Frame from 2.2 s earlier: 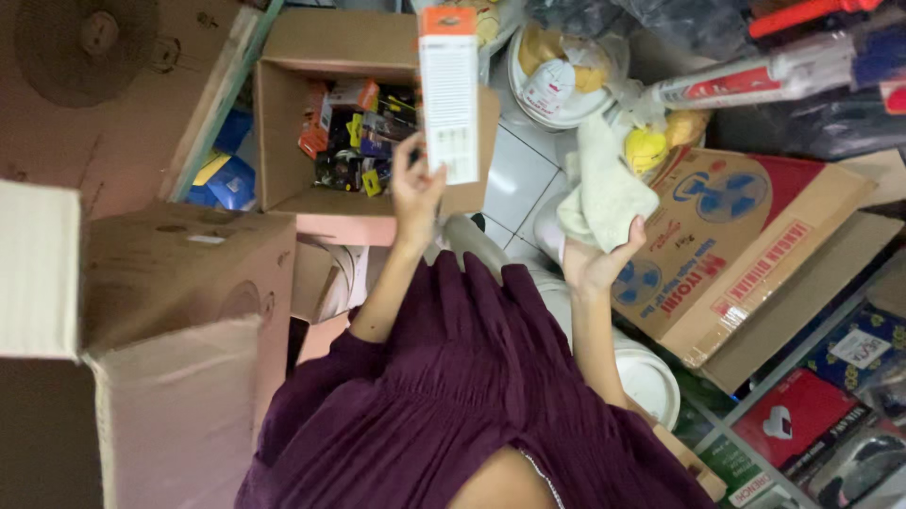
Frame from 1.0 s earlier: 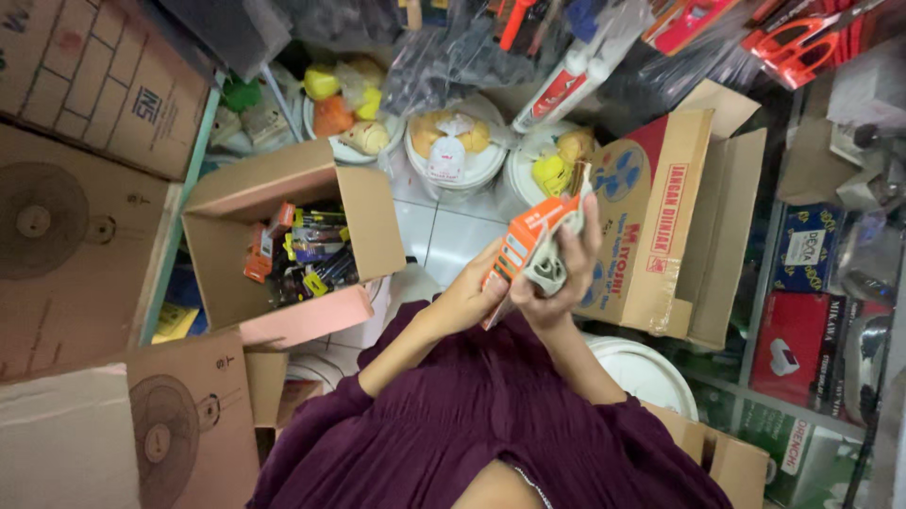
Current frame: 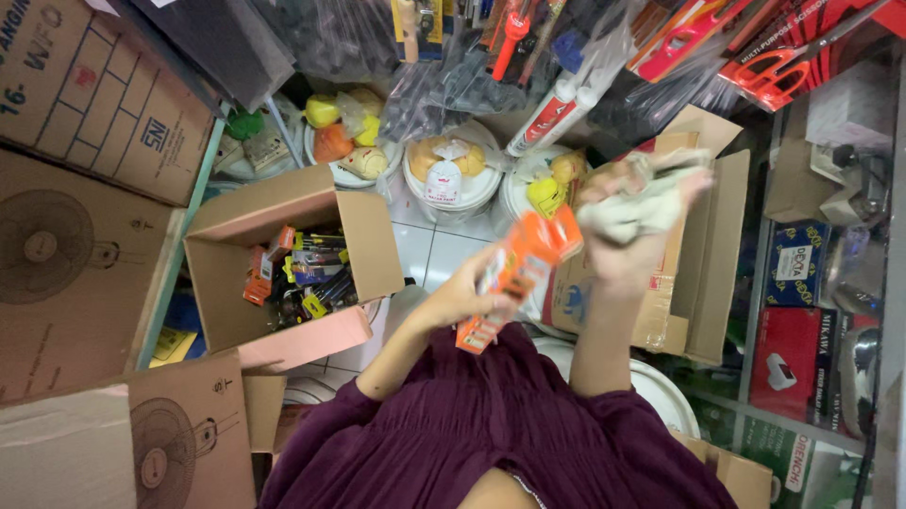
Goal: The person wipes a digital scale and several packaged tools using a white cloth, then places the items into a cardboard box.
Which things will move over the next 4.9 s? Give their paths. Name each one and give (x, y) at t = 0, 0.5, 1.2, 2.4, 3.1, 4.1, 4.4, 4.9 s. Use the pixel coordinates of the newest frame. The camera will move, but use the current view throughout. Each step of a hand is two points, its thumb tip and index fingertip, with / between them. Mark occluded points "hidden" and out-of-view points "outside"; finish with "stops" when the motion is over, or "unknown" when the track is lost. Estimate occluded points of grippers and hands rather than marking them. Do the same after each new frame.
orange remote control package: (518, 277) (505, 217) (539, 271) (519, 278) (465, 202) (419, 207) (477, 242) (459, 213)
white cloth: (640, 201) (561, 247) (578, 209) (609, 205) (504, 303) (515, 292) (518, 264) (543, 276)
left hand: (507, 301)/(513, 240) (529, 266)/(487, 204) (536, 306)/(523, 237) (500, 274)/(529, 248) (444, 214)/(461, 190) (376, 212)/(422, 177) (512, 277)/(491, 220) (488, 249)/(466, 196)
right hand: (718, 183)/(653, 172) (538, 274)/(556, 244) (553, 238)/(584, 186) (624, 218)/(643, 211) (509, 312)/(506, 280) (520, 305)/(515, 268) (538, 266)/(511, 255) (559, 268)/(548, 251)

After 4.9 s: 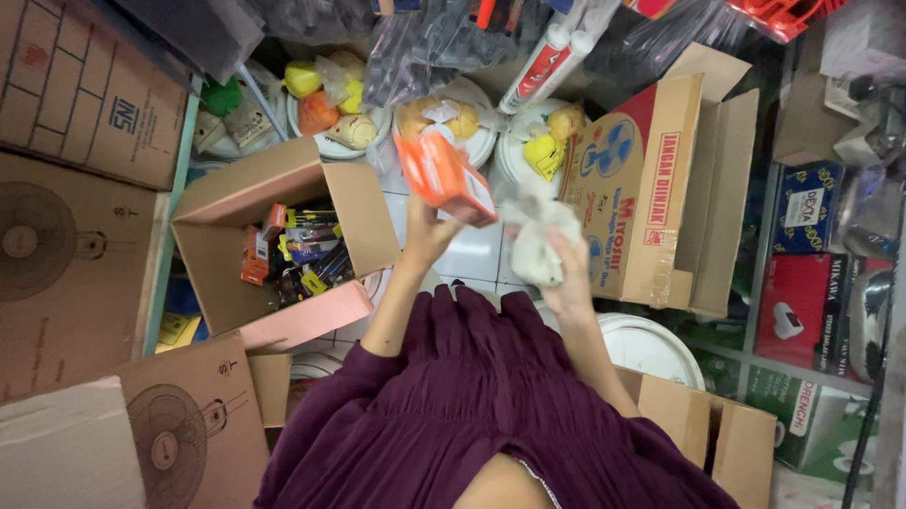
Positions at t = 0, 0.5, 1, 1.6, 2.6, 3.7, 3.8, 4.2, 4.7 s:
orange remote control package: (446, 177) (494, 192) (500, 281) (483, 235) (459, 185) (431, 165) (424, 179) (462, 188) (401, 185)
white cloth: (541, 238) (518, 206) (534, 229) (670, 166) (494, 252) (453, 245) (467, 272) (586, 184) (454, 282)
left hand: (479, 213)/(453, 158) (480, 220)/(508, 202) (511, 280)/(522, 265) (469, 227)/(487, 219) (442, 223)/(445, 190) (398, 197)/(458, 180) (375, 186)/(419, 159) (428, 193)/(466, 174) (355, 199)/(401, 167)
right hand: (556, 228)/(545, 211) (487, 238)/(524, 183) (525, 243)/(520, 208) (623, 195)/(631, 164) (500, 271)/(515, 222) (465, 278)/(460, 233) (479, 295)/(471, 254) (588, 222)/(591, 178) (452, 283)/(456, 267)

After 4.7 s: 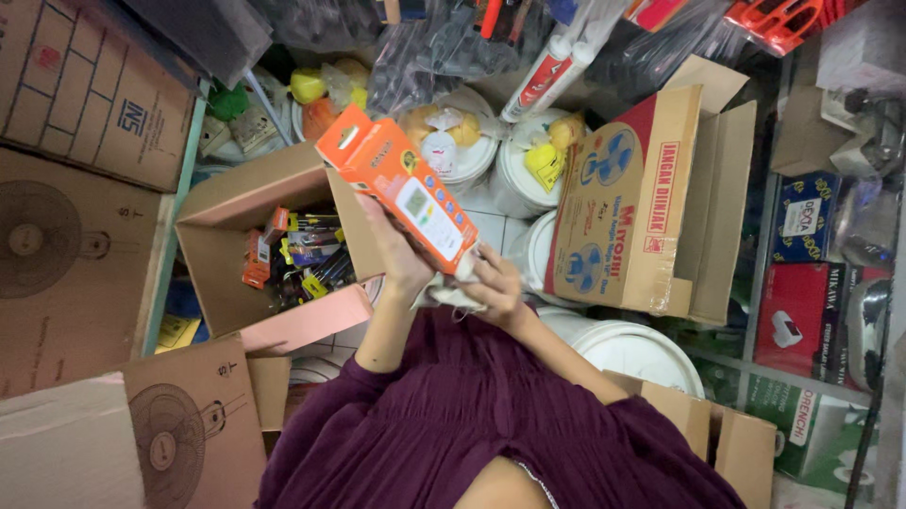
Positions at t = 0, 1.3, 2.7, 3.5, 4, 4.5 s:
orange remote control package: (402, 191) (492, 266) (398, 198) (503, 275) (487, 278) (433, 201)
white cloth: (453, 287) (557, 184) (501, 274) (522, 227) (522, 213) (531, 234)
left hand: (357, 203)/(403, 173) (478, 239)/(509, 229) (358, 215)/(385, 162) (512, 291)/(526, 248) (493, 231)/(505, 197) (374, 191)/(436, 168)
right hand: (450, 288)/(455, 273) (570, 224)/(566, 201) (505, 292)/(504, 276) (529, 254)/(528, 222) (523, 250)/(530, 218) (527, 249)/(537, 233)

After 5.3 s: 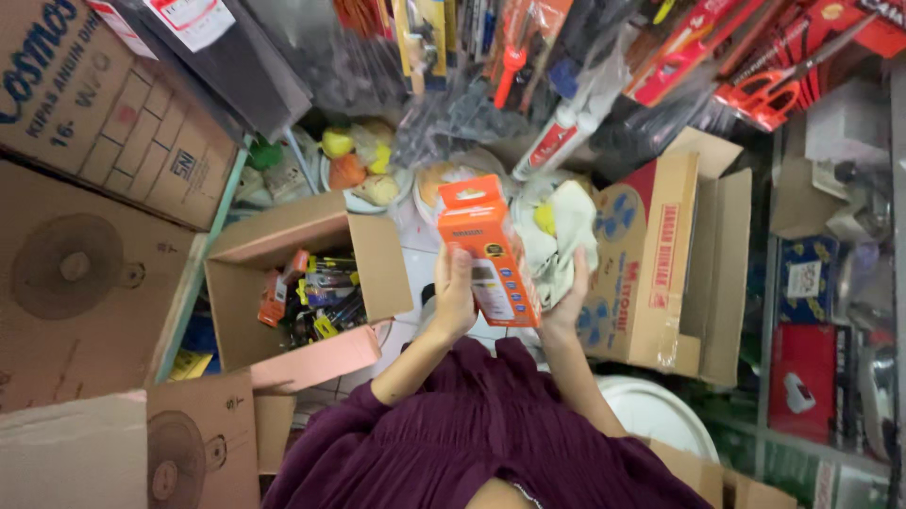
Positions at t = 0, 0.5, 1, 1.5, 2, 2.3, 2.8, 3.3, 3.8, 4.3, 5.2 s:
orange remote control package: (488, 252) (492, 65) outside outside outside outside outside outside hidden hidden hidden
orange remote control package: (294, 267) (294, 267) (294, 267) (294, 267) (294, 267) (294, 267) (294, 267) (294, 267) (294, 267) (294, 267) (292, 229)
white cloth: (558, 240) (541, 126) outside outside outside outside outside outside (496, 127) (369, 245) (303, 210)
left hand: (459, 248)/(471, 226) (465, 15)/(499, 27) outside outside outside outside outside outside (405, 185)/(399, 166) (330, 279)/(321, 260) (256, 204)/(232, 196)
right hand: (580, 251)/(548, 233) (538, 144)/(518, 105) outside outside outside outside outside outside (496, 153)/(516, 124) (374, 259)/(376, 234) (310, 221)/(303, 203)

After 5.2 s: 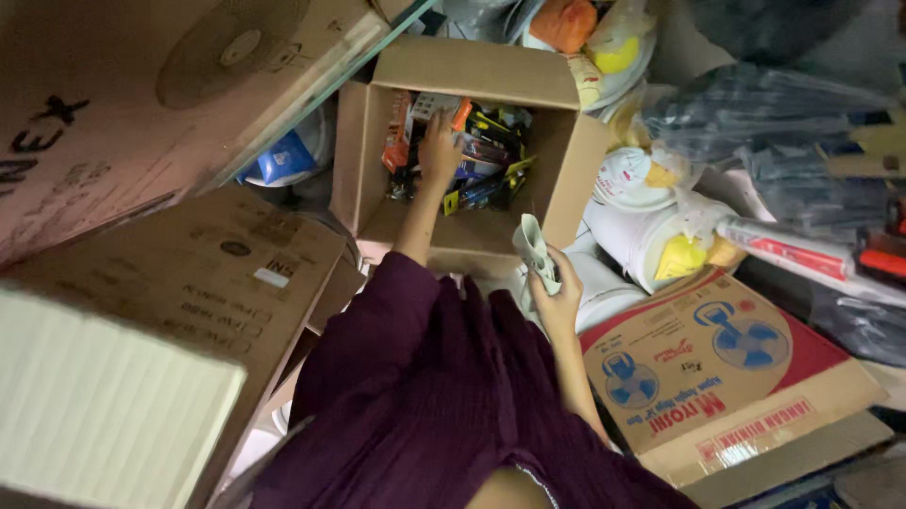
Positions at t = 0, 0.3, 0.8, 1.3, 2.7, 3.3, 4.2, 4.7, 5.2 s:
orange remote control package: (440, 110) (440, 115) (456, 159) (541, 217) (596, 292) (559, 287) (525, 160) (587, 225) (481, 160)
white cloth: (535, 254) (539, 236) (565, 254) (568, 350) (748, 370) (685, 348) (657, 398) (751, 364) (617, 354)
left hand: (464, 131)/(450, 101) (453, 119)/(449, 94) (424, 144)/(429, 151) (581, 255)/(608, 259) (699, 445)/(720, 386) (640, 417)/(660, 370) (561, 335)/(585, 275) (676, 377)/(674, 329) (558, 388)/(543, 328)
right hand: (532, 272)/(543, 249) (537, 249)/(548, 227) (566, 269)/(584, 244) (542, 360)/(588, 313) (747, 394)/(750, 367) (690, 363)/(703, 345) (650, 395)/(663, 382) (735, 394)/(786, 344) (617, 364)/(611, 354)

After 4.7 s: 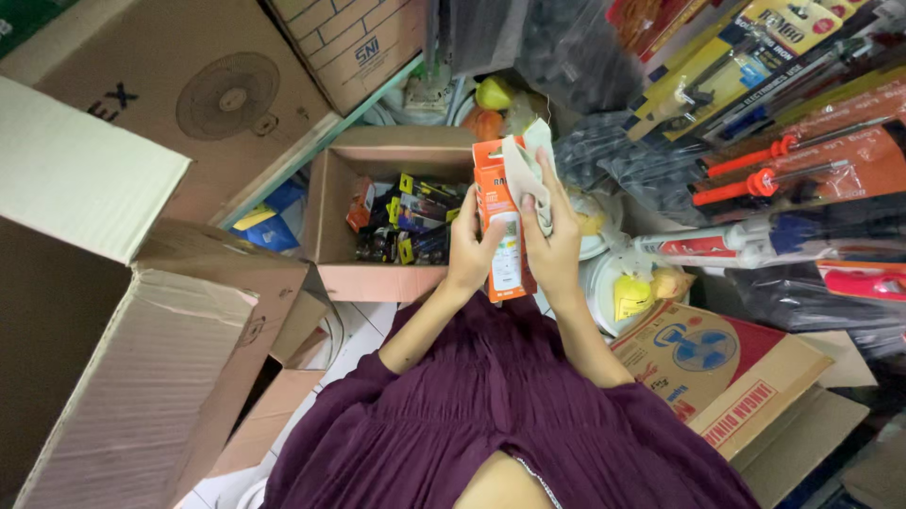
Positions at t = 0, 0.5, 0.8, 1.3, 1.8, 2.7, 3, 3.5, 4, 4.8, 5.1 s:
orange remote control package: (501, 223) (395, 168) (421, 165) (446, 195) (445, 200) (480, 238) (508, 285) (519, 234) (471, 226) (456, 195) (488, 202)
white cloth: (528, 173) (494, 256) (578, 225) (461, 189) (477, 258) (588, 255) (621, 199) (575, 185) (565, 205) (576, 263) (496, 281)
left hand: (500, 213)/(499, 187) (386, 176)/(378, 147) (365, 170)/(405, 141) (428, 224)/(458, 190) (438, 231)/(432, 157) (420, 207)/(506, 214) (500, 244)/(541, 285) (516, 275)/(505, 205) (457, 227)/(485, 198) (429, 189)/(471, 178) (478, 236)/(485, 202)
right hand: (526, 199)/(545, 155) (493, 261)/(492, 261) (580, 232)/(570, 216) (455, 219)/(472, 174) (481, 273)/(483, 238) (602, 266)/(576, 249) (664, 225)/(625, 191) (558, 197)/(572, 200) (549, 224)/(566, 180) (586, 287)/(573, 253) (485, 286)/(512, 258)

